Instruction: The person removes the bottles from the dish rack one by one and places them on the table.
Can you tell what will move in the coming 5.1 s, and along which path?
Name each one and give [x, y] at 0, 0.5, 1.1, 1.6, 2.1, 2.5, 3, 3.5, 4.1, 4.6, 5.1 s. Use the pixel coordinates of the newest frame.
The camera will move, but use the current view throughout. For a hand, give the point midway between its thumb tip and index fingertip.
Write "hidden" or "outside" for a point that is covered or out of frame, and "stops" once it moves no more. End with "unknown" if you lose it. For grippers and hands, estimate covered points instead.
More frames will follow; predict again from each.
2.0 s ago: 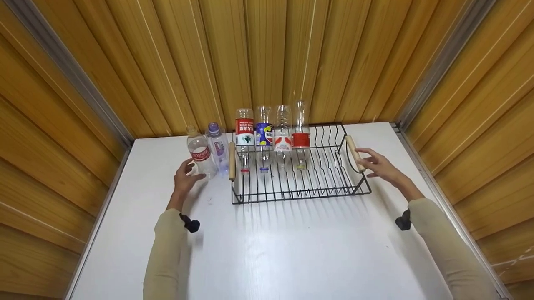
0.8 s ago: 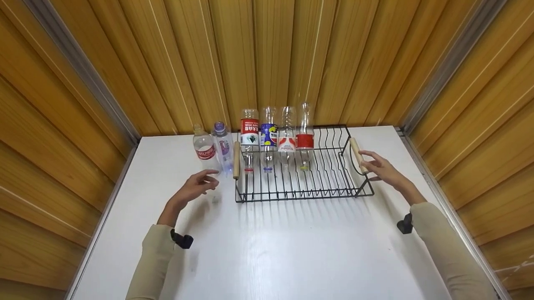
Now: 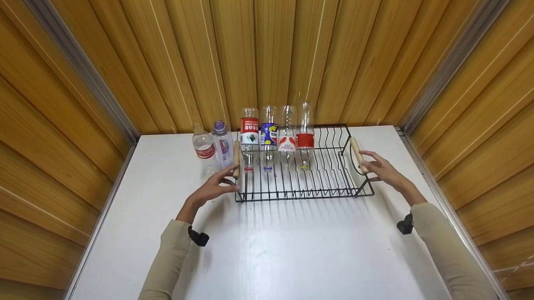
clear bottle with red label and yellow cap: [305, 137] [305, 137] [305, 137] [305, 137] [305, 136] [305, 136] [306, 136] [311, 135] [321, 129] [326, 131] [321, 134]
right hand: [367, 159] [366, 159] [353, 141] [326, 144] [314, 144] [312, 145] [314, 147] [317, 148] [327, 143] [334, 144] [333, 145]

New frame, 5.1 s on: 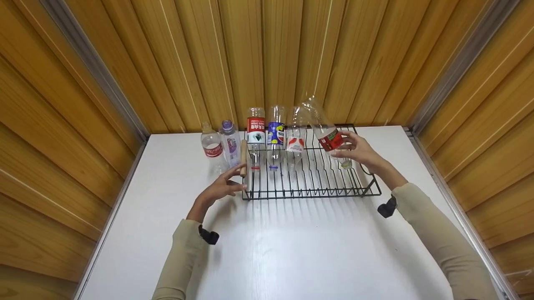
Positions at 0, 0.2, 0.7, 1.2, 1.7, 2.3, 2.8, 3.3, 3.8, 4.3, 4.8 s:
clear bottle with red label and yellow cap: [327, 134] [322, 139] [311, 154] [309, 164] [303, 172] [295, 179] [296, 182] [285, 175] [257, 156] [229, 156] [215, 157]
left hand: [251, 178] [251, 177] [251, 177] [248, 173] [260, 172] [279, 182] [279, 188] [267, 183] [244, 170] [226, 172] [218, 175]
right hand: [339, 146] [337, 149] [330, 160] [329, 169] [323, 176] [316, 183] [318, 185] [336, 170] [363, 156] [370, 154] [373, 159]

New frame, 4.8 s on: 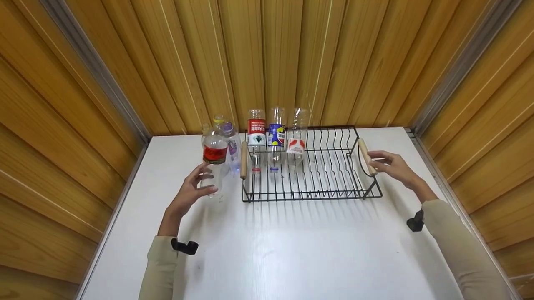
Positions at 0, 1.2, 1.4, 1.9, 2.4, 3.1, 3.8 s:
clear bottle with red label and yellow cap: [215, 158] [193, 170] [194, 168] [193, 160] [196, 157] stops
left hand: [218, 177] [201, 180] [200, 178] [200, 170] [202, 167] [201, 169] [200, 180]

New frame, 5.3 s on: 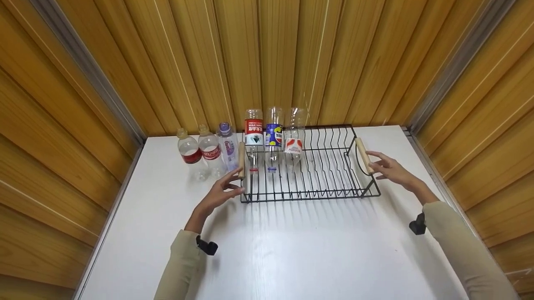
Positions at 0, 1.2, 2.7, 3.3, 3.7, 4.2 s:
clear ribbed bottle with white and red label: [294, 142] [294, 142] [292, 141] [298, 136] [305, 134] [314, 136]
right hand: [373, 160] [326, 140] [304, 146] [309, 144] [314, 145] [322, 147]

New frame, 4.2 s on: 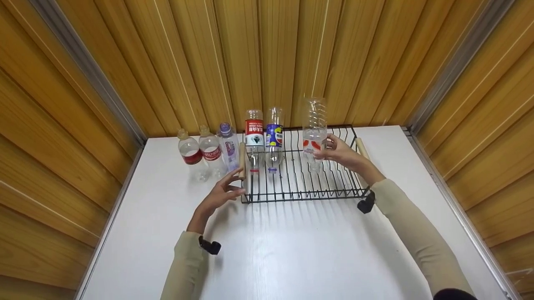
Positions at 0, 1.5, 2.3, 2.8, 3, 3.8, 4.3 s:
clear ribbed bottle with white and red label: [314, 137] [308, 165] [293, 177] [290, 180] [290, 181] [279, 174] [252, 168]
left hand: [248, 182] [245, 178] [278, 183] [282, 185] [282, 187] [265, 183] [242, 181]
right hand: [322, 148] [322, 170] [310, 178] [307, 180] [307, 182] [328, 166] [354, 157]

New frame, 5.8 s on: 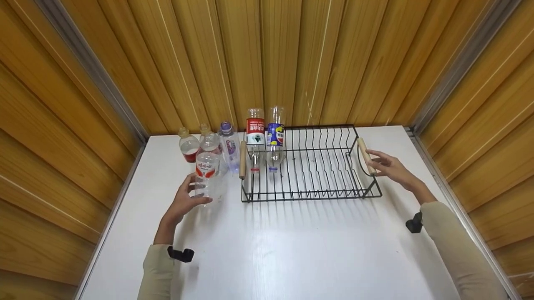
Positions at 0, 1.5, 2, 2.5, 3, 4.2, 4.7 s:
clear ribbed bottle with white and red label: [207, 172] [175, 169] [175, 163] stops
left hand: [211, 188] [183, 182] [183, 175] [183, 173] [171, 174] [234, 180] [249, 181]

